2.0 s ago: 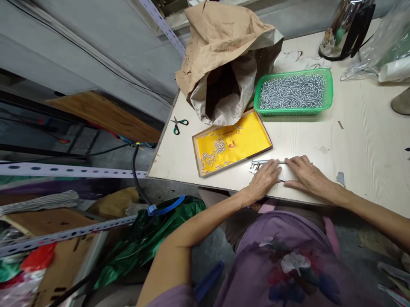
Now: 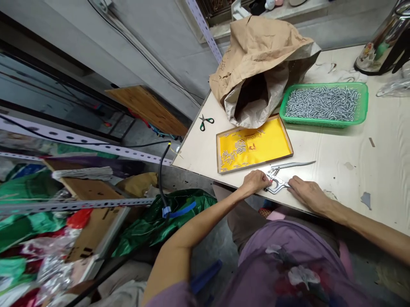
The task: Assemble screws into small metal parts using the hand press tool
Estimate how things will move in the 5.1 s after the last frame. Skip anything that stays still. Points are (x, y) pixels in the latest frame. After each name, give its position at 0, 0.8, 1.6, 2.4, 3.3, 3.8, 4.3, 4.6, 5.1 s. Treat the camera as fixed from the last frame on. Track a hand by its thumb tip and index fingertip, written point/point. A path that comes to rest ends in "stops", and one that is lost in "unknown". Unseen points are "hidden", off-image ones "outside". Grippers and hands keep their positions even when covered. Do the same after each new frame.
silver hand press pliers: (281, 177) (285, 177) (283, 175) (282, 177) (284, 182) (284, 183) (285, 184) (285, 184) (283, 182)
small silver screw: hidden hidden hidden (270, 179) (275, 187) (275, 189) (276, 190) (275, 189) hidden
left hand: (270, 183)/(267, 185) (289, 128)/(290, 123) (245, 161)/(245, 165) (271, 177)/(268, 180) (276, 191)/(271, 194) (277, 193)/(272, 196) (278, 194)/(272, 196) (274, 192)/(269, 196) (299, 195)/(307, 175)
right hand: (289, 187)/(289, 189) (296, 182)/(295, 187) (294, 182)/(296, 185) (294, 184)/(295, 186) (295, 191)/(296, 164) (299, 177)/(295, 159) (303, 193)/(299, 166) (304, 191)/(301, 174) (301, 197)/(303, 176)

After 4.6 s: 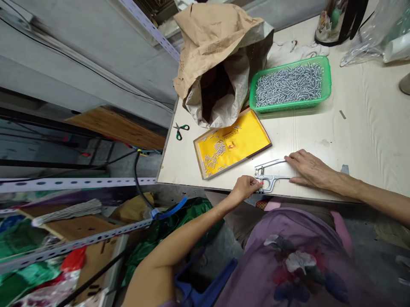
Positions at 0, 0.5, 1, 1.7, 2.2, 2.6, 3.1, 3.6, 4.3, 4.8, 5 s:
silver hand press pliers: (270, 174) (268, 172) (265, 173) (266, 171) (263, 167) (266, 174) stops
small silver screw: hidden hidden hidden hidden hidden hidden (233, 163) (258, 182) (258, 181) (258, 182) hidden
left hand: (261, 184)/(257, 190) (285, 181)/(289, 161) (282, 171)/(280, 173) (286, 185)/(294, 178) unknown
right hand: (288, 177)/(283, 161) (287, 183)/(285, 163) (284, 168)/(287, 171) (278, 150)/(277, 150) (248, 180)/(250, 183) (265, 96)/(263, 94) (277, 176)/(280, 179) (280, 178)/(281, 183) (278, 184)/(273, 165) (281, 180)/(274, 159) (280, 177)/(271, 163)

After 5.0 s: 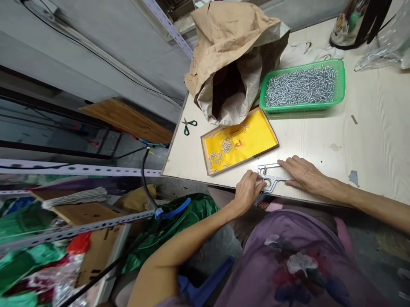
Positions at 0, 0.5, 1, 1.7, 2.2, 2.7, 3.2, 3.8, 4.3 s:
silver hand press pliers: (272, 175) (284, 175) (280, 176) (266, 170) stops
left hand: (266, 182)/(264, 179) (283, 181)/(290, 166) (285, 179)/(285, 179) (271, 167)/(269, 162) (272, 170)/(269, 155) stops
right hand: (286, 178)/(278, 163) (290, 185)/(292, 167) (288, 181)/(287, 172) (357, 121)/(351, 122) (299, 188)/(295, 192) (301, 190)/(299, 194) (329, 201)/(327, 207) (300, 188)/(301, 191) (346, 241)/(339, 225)

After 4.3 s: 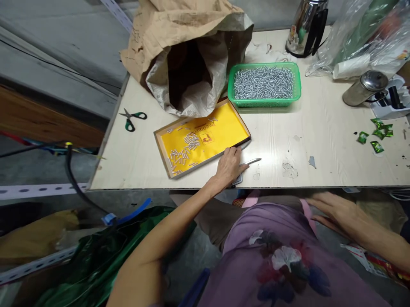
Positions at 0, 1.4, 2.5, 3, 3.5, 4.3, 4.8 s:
silver hand press pliers: (240, 168) (243, 166) (251, 168) (249, 168) (254, 166) (249, 164) (250, 165)
left hand: (246, 163)/(242, 150) (249, 165)/(249, 150) (254, 169)/(259, 151) (254, 169)/(258, 151) (258, 170)/(258, 157) (260, 168)/(257, 160) (262, 166)/(257, 162)
right hand: (311, 213)/(305, 202) (320, 199)/(321, 181) (309, 193)/(305, 184) (385, 179)/(384, 183) (266, 174)/(259, 154) (262, 165)/(263, 157) (262, 163)/(262, 159)

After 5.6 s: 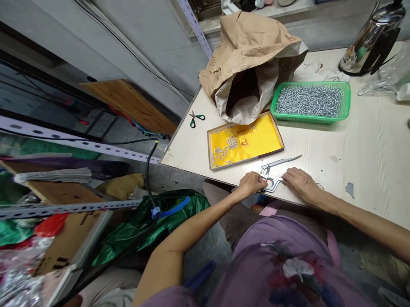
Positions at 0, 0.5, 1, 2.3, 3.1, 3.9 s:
left hand: (264, 183)/(261, 188) (261, 181)/(260, 185) (295, 138)/(296, 133) (252, 130)/(254, 133) (262, 178)/(263, 180) (268, 182)/(266, 186)
right hand: (283, 180)/(284, 182) (289, 180)/(287, 184) (290, 176)/(289, 181) (291, 179)/(288, 180) (291, 180)/(291, 184) (295, 181)/(291, 184)

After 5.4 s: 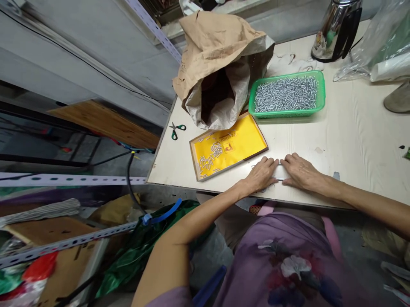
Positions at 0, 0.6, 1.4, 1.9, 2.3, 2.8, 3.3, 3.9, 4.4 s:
silver hand press pliers: (267, 172) (266, 170) (259, 170) (257, 171) (263, 172) (265, 169) (265, 171) (265, 177) (264, 177)
small silver screw: hidden hidden hidden hidden hidden (255, 176) (258, 179) (258, 186) hidden
left hand: (275, 179)/(278, 164) (277, 174)/(277, 169) (269, 192)/(276, 189) (219, 155)/(220, 157) (220, 156)/(223, 157) (255, 176)/(254, 179) (261, 181)/(256, 185) (259, 189)/(258, 193) (259, 184)/(256, 184)
right hand: (283, 179)/(281, 165) (281, 174)/(282, 166) (255, 173)/(249, 179) (264, 145)/(257, 144) (274, 160)/(274, 161) (283, 175)/(281, 179) (283, 175)/(281, 179) (280, 182)/(269, 157) (280, 178)/(277, 167)

